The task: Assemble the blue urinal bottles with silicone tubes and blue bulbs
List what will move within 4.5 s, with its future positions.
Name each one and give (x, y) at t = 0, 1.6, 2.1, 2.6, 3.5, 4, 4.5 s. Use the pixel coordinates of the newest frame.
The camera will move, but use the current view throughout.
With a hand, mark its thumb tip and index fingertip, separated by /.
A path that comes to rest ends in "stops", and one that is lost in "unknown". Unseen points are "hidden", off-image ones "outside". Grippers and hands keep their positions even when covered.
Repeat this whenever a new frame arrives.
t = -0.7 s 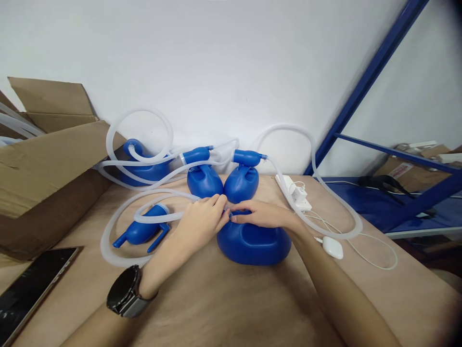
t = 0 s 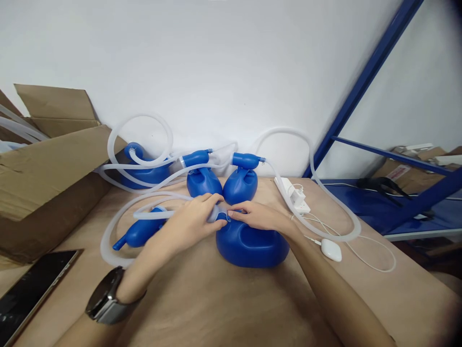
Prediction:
blue urinal bottle: (253, 243) (249, 256) (247, 260) (253, 245) (229, 236) stops
blue bulb with handle: (142, 230) (142, 230) (123, 237) (99, 246) (69, 186) (175, 205) (220, 168)
translucent silicone tube: (105, 241) (53, 281) (53, 281) (53, 281) (53, 281) (53, 281) (143, 283)
left hand: (222, 216)/(221, 203) (149, 225)/(140, 231) unknown
right hand: (227, 212)/(224, 217) (223, 232)/(210, 200) (222, 230)/(210, 203) (231, 211)/(226, 187) (157, 225)/(161, 195) (198, 197)/(204, 155) (230, 162)/(240, 153)

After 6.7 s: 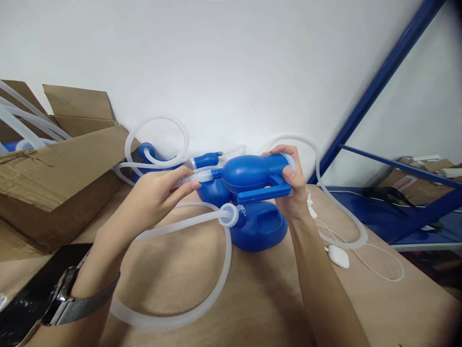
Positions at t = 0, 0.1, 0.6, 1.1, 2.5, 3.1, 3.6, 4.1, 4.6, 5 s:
blue bulb with handle: (253, 173) (252, 173) (256, 182) (259, 185) (257, 190) (270, 176) (271, 167) (257, 175) stops
translucent silicone tube: (166, 322) (166, 322) (165, 320) (166, 326) (170, 329) (192, 328) (86, 263) (78, 268) (83, 268) (83, 270)
left hand: (200, 180)/(187, 190) (200, 181)/(187, 192) (201, 188)/(193, 196) (203, 190)/(195, 199) (210, 191)/(204, 199) (205, 180)/(210, 161) (219, 181)/(213, 165) (214, 175)/(210, 203) (214, 172)/(218, 191) (211, 176)/(213, 194)
right hand: (280, 165)/(275, 155) (278, 168)/(275, 155) (310, 155)/(278, 165) (280, 170)/(275, 166) (278, 177)/(277, 169) (295, 161)/(289, 157) (298, 153)/(291, 153) (283, 159)/(277, 156) stops

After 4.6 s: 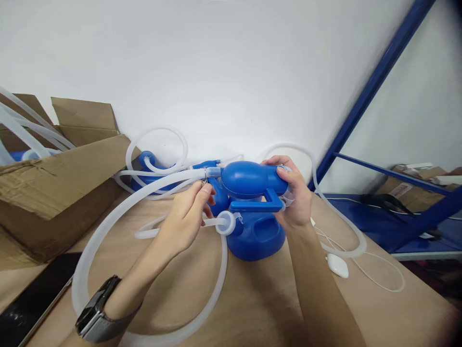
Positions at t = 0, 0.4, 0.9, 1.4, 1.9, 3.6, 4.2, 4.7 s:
blue urinal bottle: (256, 236) (256, 236) (256, 236) (256, 236) (256, 236) (258, 238) (253, 244) (246, 246)
blue bulb with handle: (252, 180) (251, 181) (247, 182) (236, 184) (240, 183) hidden (279, 216) (261, 208)
translucent silicone tube: (81, 275) (79, 277) (78, 277) (67, 283) (68, 281) (145, 221) (157, 203) (159, 200)
left hand: (210, 181)/(214, 198) (208, 185)/(209, 202) (202, 185)/(195, 205) (202, 186)/(192, 202) (206, 182)/(207, 203) (241, 231)/(237, 204) (227, 235)/(233, 217) (223, 245)/(234, 229)
right hand: (275, 168)/(270, 165) (273, 168)/(269, 165) (270, 170)/(266, 168) (260, 173)/(256, 170) (261, 171)/(258, 169) unknown

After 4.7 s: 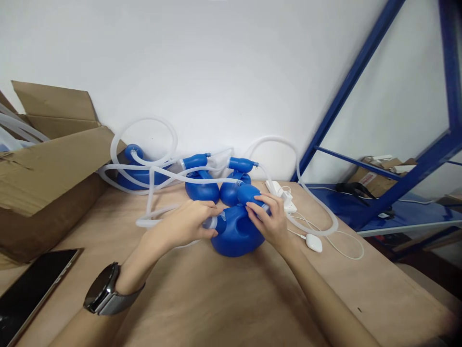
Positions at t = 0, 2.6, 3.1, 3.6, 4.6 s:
blue urinal bottle: (237, 232) (310, 201) stops
blue bulb with handle: (250, 197) (325, 184) stops
translucent silicone tube: (151, 193) (306, 166) stops
blue urinal bottle: (232, 189) (232, 189) (233, 194) (232, 206) (236, 205)
blue bulb with handle: (241, 165) (241, 165) (243, 167) (240, 177) (235, 176)
translucent silicone tube: (314, 197) (314, 197) (327, 237) (330, 235) (333, 228)
translucent cap with strap: hidden (229, 163) (232, 164) (224, 174) (219, 174)
right hand: (251, 209)/(249, 203) (258, 172)/(263, 157) (245, 173)/(254, 167) (240, 185)/(250, 177) (229, 184)/(238, 170)

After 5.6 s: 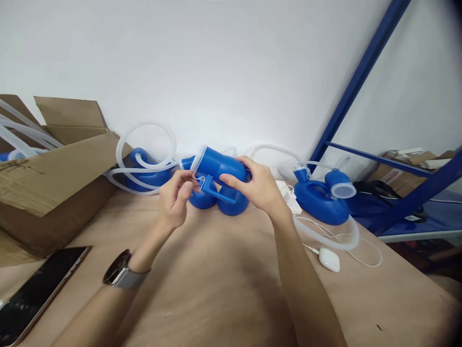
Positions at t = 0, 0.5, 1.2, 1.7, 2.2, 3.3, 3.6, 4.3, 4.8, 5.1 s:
blue bulb with handle: (222, 170) (211, 171) (209, 173) (219, 173) (200, 189) (199, 194) (189, 197) (204, 195) (213, 198) (213, 202)
translucent silicone tube: (348, 244) (321, 239) (317, 240) (328, 247) (312, 242) (315, 243) (311, 241) (324, 260) (343, 252) (347, 250)
translucent cap with strap: (199, 159) (187, 159) (182, 162) (193, 164) (173, 179) (175, 182) (168, 186) (156, 224) (164, 237) (164, 237)
white silicone ring: hidden hidden hidden hidden hidden hidden hidden (177, 190) (185, 196) (182, 199)
left hand: (191, 178)/(197, 176) (187, 195)/(189, 193) (174, 191)/(185, 196) (167, 184)/(174, 184) (183, 190)/(181, 157) (181, 172)/(190, 177) (169, 175)/(175, 191) (181, 203)/(175, 208) (196, 199)/(194, 205) (197, 207)/(185, 213)
right hand: (219, 175)/(228, 166) (209, 176)/(216, 169) (206, 181)/(213, 168) (218, 180)/(226, 170) (191, 204)/(204, 178) (193, 208)/(191, 174) (180, 208)/(176, 182) (202, 206)/(200, 178) (214, 212)/(206, 185) (216, 217)/(204, 187)

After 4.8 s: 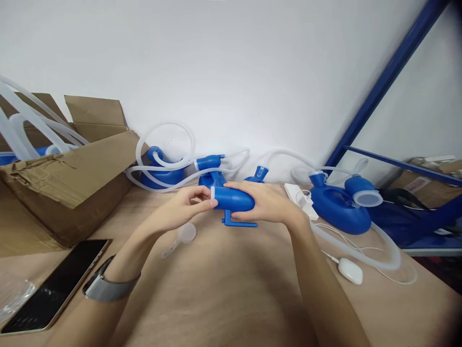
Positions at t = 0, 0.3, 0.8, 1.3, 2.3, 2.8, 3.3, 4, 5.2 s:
blue urinal bottle: (253, 181) (253, 181) (253, 181) (253, 181) (253, 181) (253, 181) (253, 181) (253, 181) (246, 201)
blue bulb with handle: (233, 200) (234, 203) (236, 208) (255, 190) (190, 174) (199, 180) (201, 181) (228, 203) (150, 224)
translucent silicone tube: (388, 266) (392, 264) (397, 263) (411, 278) (348, 206) (356, 240) (358, 245) (357, 249) (371, 259)
white silicone ring: (213, 197) (213, 200) (211, 205) (198, 209) (192, 226) stops
left hand: (219, 200)/(214, 205) (222, 208)/(208, 213) (219, 219)/(204, 219) (201, 217)/(194, 219) (183, 161)/(178, 171) (205, 185)/(189, 169) (205, 189)/(190, 170) (229, 203)/(214, 202) (159, 198)/(148, 202)
right hand: (234, 213)/(225, 185) (236, 219)/(224, 187) (239, 223)/(223, 194) (253, 205)/(245, 176) (232, 179)/(233, 198) (230, 175)/(239, 188) (243, 164)/(232, 174) (273, 165)/(274, 187) (249, 186)/(257, 179)

